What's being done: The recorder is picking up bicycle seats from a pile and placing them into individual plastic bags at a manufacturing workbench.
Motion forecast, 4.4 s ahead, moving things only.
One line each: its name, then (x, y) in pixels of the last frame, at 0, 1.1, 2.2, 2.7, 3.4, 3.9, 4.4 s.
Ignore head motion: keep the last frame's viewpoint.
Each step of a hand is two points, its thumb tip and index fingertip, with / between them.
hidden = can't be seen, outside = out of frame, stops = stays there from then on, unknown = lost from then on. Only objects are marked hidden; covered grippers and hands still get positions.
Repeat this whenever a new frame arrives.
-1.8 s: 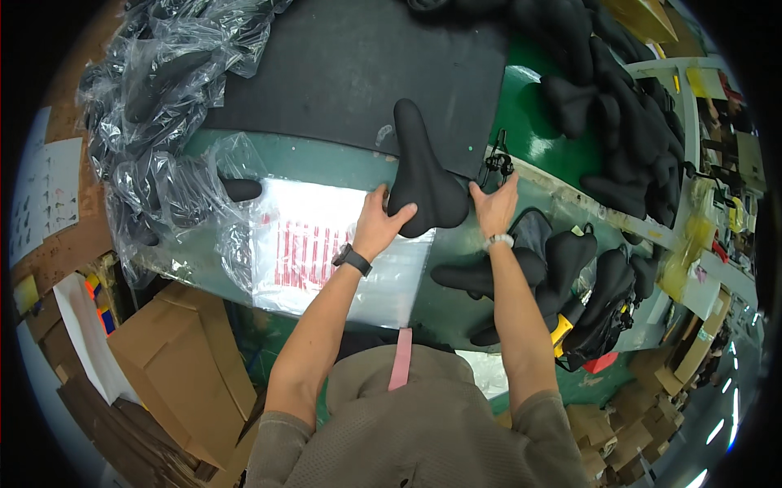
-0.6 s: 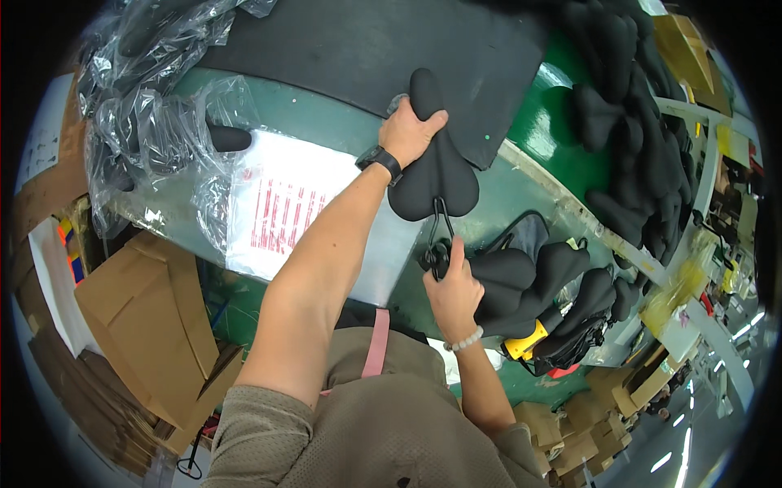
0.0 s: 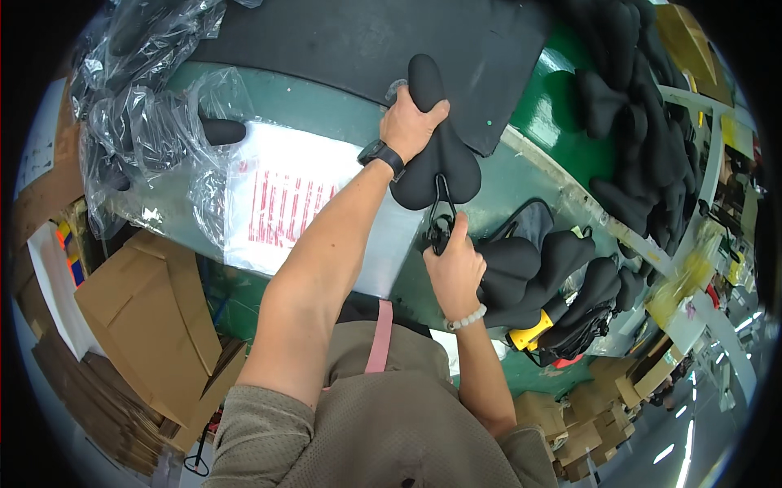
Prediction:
black bicycle seat: (435, 149) (436, 204) (435, 201) (444, 205) (359, 235) (340, 173) hidden
black metal lever tool: (440, 222) (448, 278) (578, 199) (578, 199) hidden hidden (581, 166)
clear plastic bag with red print: (305, 207) (305, 207) (316, 216) (318, 212) (332, 260) (340, 174) hidden
left hand: (447, 104)/(413, 92) (404, 251)/(415, 252) (390, 250)/(379, 245) (362, 239)/(363, 236) (396, 307)/(397, 301) (328, 244)/(339, 228) (369, 229)/(362, 209)
right hand: (436, 248)/(462, 215) (440, 271)/(474, 236) (423, 239)/(463, 220) (434, 232)/(442, 217) (384, 295)/(395, 258) (353, 289)/(364, 233) (554, 161)/(571, 147)

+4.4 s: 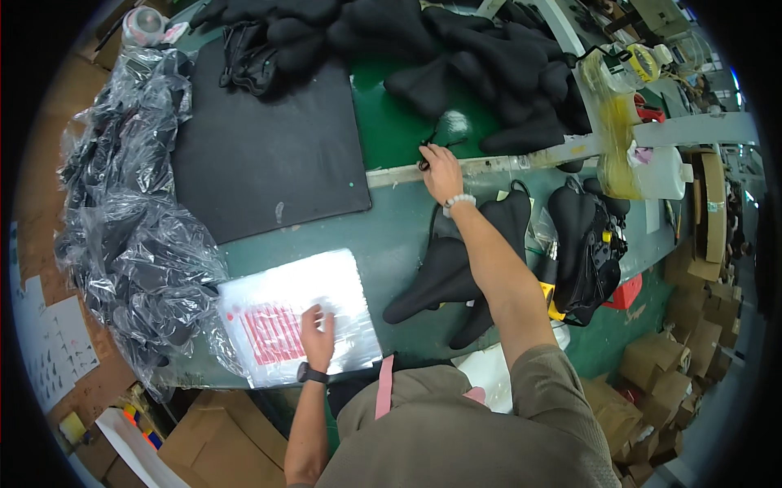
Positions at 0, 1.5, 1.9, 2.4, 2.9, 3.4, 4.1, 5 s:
black bicycle seat: (422, 88) (339, 271) (348, 316) (381, 296) (382, 269) (344, 321) (241, 281) hidden
black bicycle seat: (528, 137) (528, 137) (528, 137) (528, 137) (528, 137) (528, 137) (528, 137) (472, 195)
black metal lever tool: (430, 154) hidden (420, 231) stops
clear plastic bag with red print: (299, 317) (299, 317) (299, 317) (294, 325) (297, 322) (291, 332) (244, 285) hidden
left hand: (329, 316)/(318, 306) (325, 294)/(320, 274) (339, 333)/(307, 320) (328, 314)/(325, 318) (336, 326)/(339, 325) (293, 337)/(299, 334) (248, 312)/(260, 298) (339, 328)/(338, 330)
right hand: (423, 166)/(424, 144) (395, 262)/(408, 234) (378, 339)/(392, 307) (408, 346)/(404, 312) (398, 340)/(402, 293) (383, 357)/(362, 324) (313, 337)/(310, 313) (465, 257)/(480, 239)

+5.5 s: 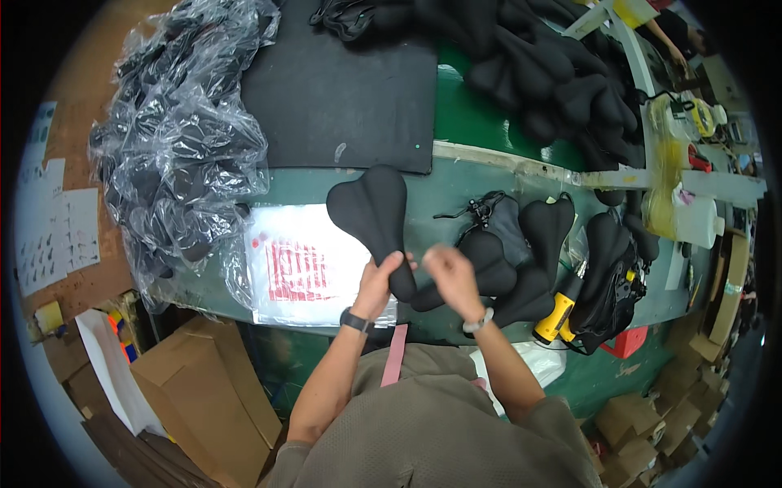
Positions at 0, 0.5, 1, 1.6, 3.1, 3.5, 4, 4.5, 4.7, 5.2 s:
black bicycle seat: (375, 216) (361, 205) (359, 199) (358, 200) (383, 253) (421, 236) (373, 273) (385, 222) (354, 215) hidden
black metal lever tool: (474, 210) (458, 193) (376, 220) (370, 202) (466, 191) stops
clear plastic bag with red print: (315, 265) (315, 265) (315, 265) (315, 265) (315, 265) (331, 260) (335, 251) (392, 222) (385, 206) hidden
left hand: (395, 254)/(400, 249) (364, 241)/(393, 245) (369, 242)/(398, 247) (369, 242)/(398, 245) (343, 229)/(349, 230) (382, 272)/(375, 273) (328, 270)/(338, 272) (398, 341)/(398, 332) (383, 273)/(390, 275) (273, 226)/(277, 218)
right hand: (428, 258)/(438, 246) (445, 203)/(476, 178) (367, 236)/(380, 200) (362, 231)/(378, 199) (426, 303)/(430, 276) (440, 283)/(447, 274) (414, 310)/(411, 272) (435, 250)/(422, 244) (407, 262)/(408, 238) (443, 201)/(449, 194)

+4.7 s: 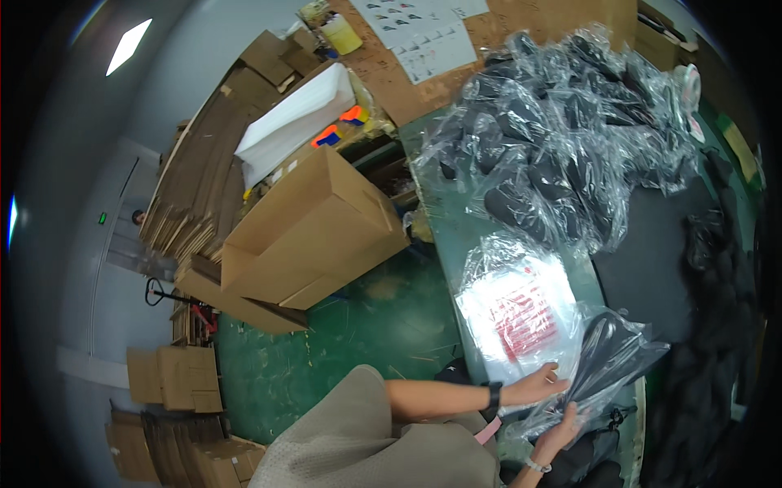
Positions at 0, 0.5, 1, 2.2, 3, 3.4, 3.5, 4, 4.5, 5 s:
black bicycle seat: hidden hidden (678, 379) (616, 372) (613, 379) (553, 366) (556, 352) (585, 327) hidden hidden
black bicycle seat: hidden hidden hidden hidden hidden hidden hidden hidden (690, 414) (685, 369)
clear plastic bag with red print: hidden (614, 351) (605, 358) (547, 337) (544, 335) (545, 335) (559, 336) (585, 335) hidden hidden
left hand: (562, 395)/(555, 398) (552, 281)/(556, 280) (578, 349)/(575, 336) (522, 380)/(519, 378) (539, 341)/(536, 341) (555, 335)/(551, 342) (549, 387)/(550, 387) (534, 354)/(536, 355) (553, 315)/(556, 311) (526, 386)/(525, 376)
right hand: (571, 405)/(581, 395) (611, 405)/(613, 404) (691, 385)/(688, 400) (530, 385)/(529, 386) (579, 397)/(584, 397) (524, 402)/(559, 394) (521, 401)/(552, 392) (542, 375)/(544, 372) (681, 414)/(678, 439) (673, 394)/(690, 390)

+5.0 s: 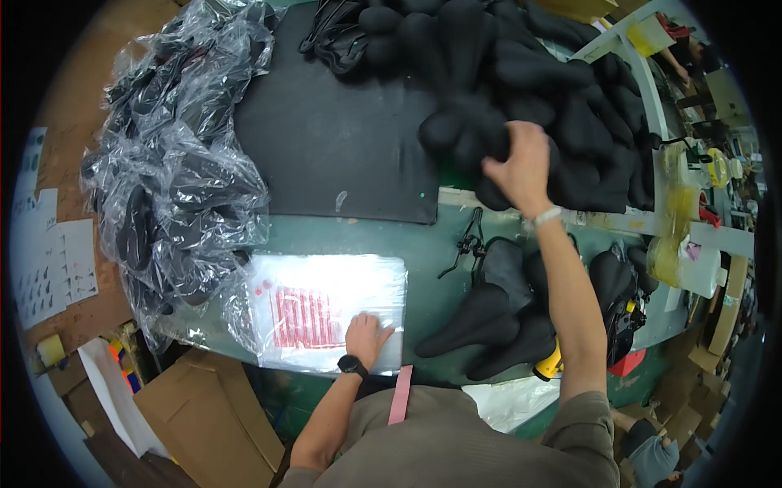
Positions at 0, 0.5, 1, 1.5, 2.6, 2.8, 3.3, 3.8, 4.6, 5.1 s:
black bicycle seat: (474, 132) (403, 190) (377, 303) (375, 289) hidden hidden hidden hidden hidden hidden
black bicycle seat: (506, 174) (506, 174) (506, 174) (506, 174) (509, 186) (497, 196) (401, 195) (403, 194) (396, 311) (368, 309)
clear plastic bag with red print: (328, 311) (330, 312) (317, 314) (342, 291) hidden hidden hidden hidden hidden hidden
clear plastic bag with red print: hidden hidden hidden hidden (331, 269) (318, 281) (323, 303) (327, 308) (328, 306) (330, 320)
left hand: (389, 328)/(377, 326) (370, 323)/(373, 322) (362, 306)/(369, 311) (379, 384)/(381, 376) (289, 242)/(253, 223) (282, 275)/(281, 279) (287, 338)/(293, 333) (355, 330)/(331, 322) (376, 317)/(380, 317) (399, 353)/(399, 348)
right hand: (497, 161)/(508, 135) (416, 247)/(433, 223) (410, 348)/(418, 308) (409, 351)/(405, 324) (505, 148)/(530, 135) (514, 167)/(529, 156) (438, 221)/(425, 227) (411, 246)/(435, 222) (425, 361)/(433, 324) (411, 363)/(404, 331)

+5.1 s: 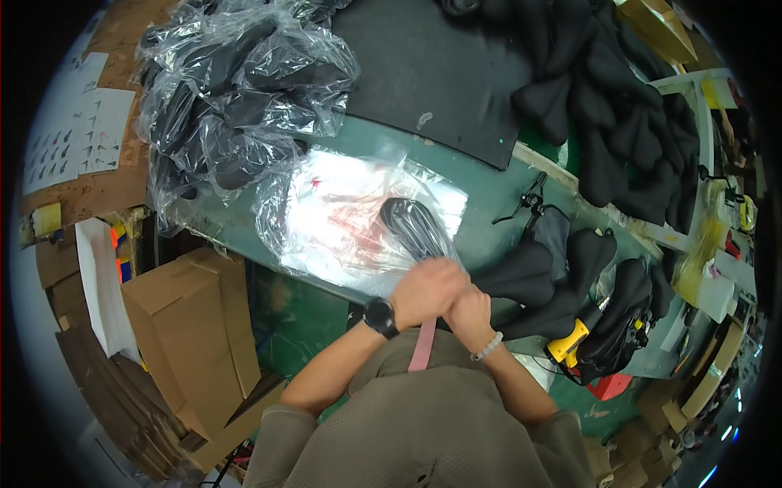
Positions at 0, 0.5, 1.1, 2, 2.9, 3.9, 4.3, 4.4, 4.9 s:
black bicycle seat: (418, 232) (417, 200) (391, 3) hidden hidden hidden hidden hidden hidden
black bicycle seat: (546, 106) (546, 106) (546, 106) (493, 128) (505, 168) (473, 160) (226, 84) hidden hidden
black bicycle seat: (599, 173) (599, 173) (599, 173) (599, 173) (599, 173) (599, 173) (599, 173) (599, 173) (574, 157)
clear plastic bag with red print: (385, 226) (419, 195) (378, 24) hidden hidden hidden hidden hidden hidden
clear plastic bag with red print: hidden (362, 225) (362, 225) (375, 224) (378, 227) (477, 177) (229, 81) (232, 41) hidden
left hand: (446, 279)/(448, 274) (437, 332)/(441, 323) (411, 270)/(399, 245) (416, 249)/(416, 251) (439, 244)/(441, 242) (417, 298)/(423, 287) (200, 107)/(238, 86) (238, 87)/(267, 77) (439, 263)/(430, 258)
right hand: (445, 299)/(451, 261) (453, 251)/(457, 232) (421, 72)/(418, 63) (489, 160)/(475, 145) (510, 216)/(506, 208) (465, 239)/(460, 229) (525, 139)/(513, 139) (548, 120)/(529, 127) (576, 139)/(554, 134)

